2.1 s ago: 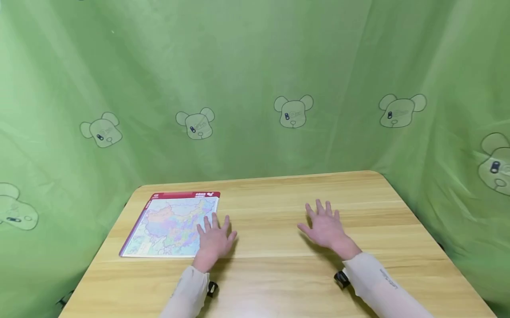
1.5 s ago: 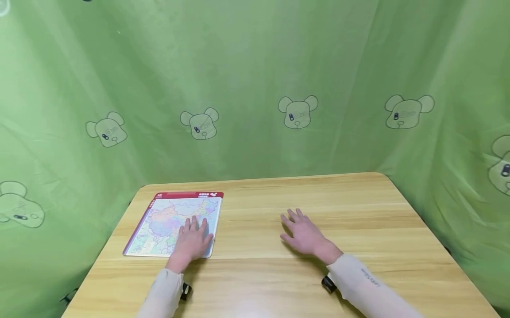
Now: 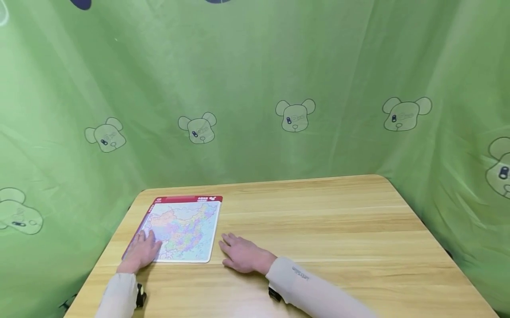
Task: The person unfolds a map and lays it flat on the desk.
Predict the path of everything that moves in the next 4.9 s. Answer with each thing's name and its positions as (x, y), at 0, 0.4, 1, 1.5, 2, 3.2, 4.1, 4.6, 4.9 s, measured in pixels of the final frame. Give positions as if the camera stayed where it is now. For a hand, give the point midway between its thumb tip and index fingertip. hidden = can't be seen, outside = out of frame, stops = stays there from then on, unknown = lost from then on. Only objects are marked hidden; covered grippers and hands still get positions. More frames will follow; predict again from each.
colorful map with red header: (178, 227) (178, 227) (182, 228) (186, 228) (190, 227) (204, 228) stops
left hand: (170, 234) (165, 236) (167, 237) (172, 237) (177, 237) (189, 237) stops

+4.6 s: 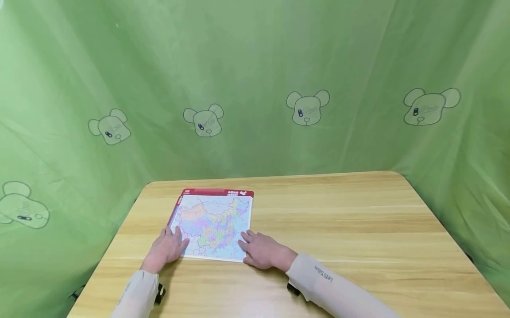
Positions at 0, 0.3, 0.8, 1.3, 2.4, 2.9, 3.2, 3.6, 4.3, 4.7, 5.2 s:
colorful map with red header: (213, 223) (213, 224) (217, 224) (220, 225) (231, 224) (234, 224) (234, 224) (237, 225) (236, 224) (237, 225) (240, 224)
left hand: (197, 232) (197, 231) (200, 232) (204, 234) (216, 237) (218, 237) (219, 238) (221, 238) (221, 238) (223, 239) (225, 239)

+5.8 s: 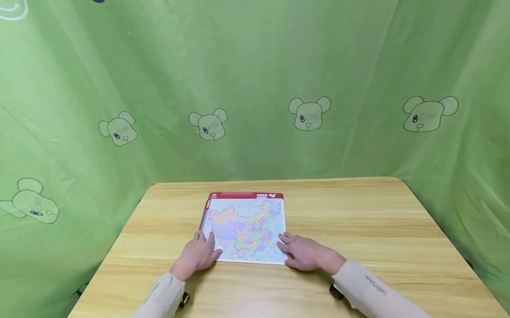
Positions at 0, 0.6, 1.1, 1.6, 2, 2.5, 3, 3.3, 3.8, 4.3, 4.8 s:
colorful map with red header: (245, 226) (245, 227) (247, 227) (250, 228) (253, 228) (258, 228) stops
right hand: (292, 251) (293, 250) (295, 251) (299, 252) (304, 251) (310, 251) (314, 251) (316, 251) unknown

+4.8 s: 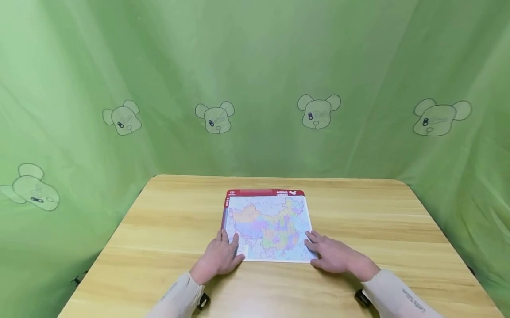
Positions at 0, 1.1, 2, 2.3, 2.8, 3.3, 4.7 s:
left hand: (254, 244) (257, 246) (261, 251) (262, 253) (263, 255) (265, 256) (267, 260)
right hand: (319, 249) (321, 240) (321, 237) (322, 235) stops

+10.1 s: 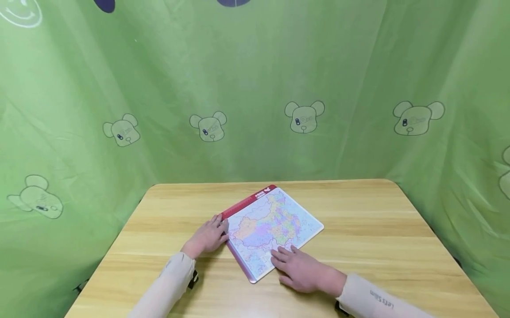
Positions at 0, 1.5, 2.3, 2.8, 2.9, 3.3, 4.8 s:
left hand: (242, 227) (241, 232) (243, 237) (244, 239) (244, 240) (246, 243) (248, 242)
right hand: (286, 265) (294, 262) (302, 257) (305, 253) unknown

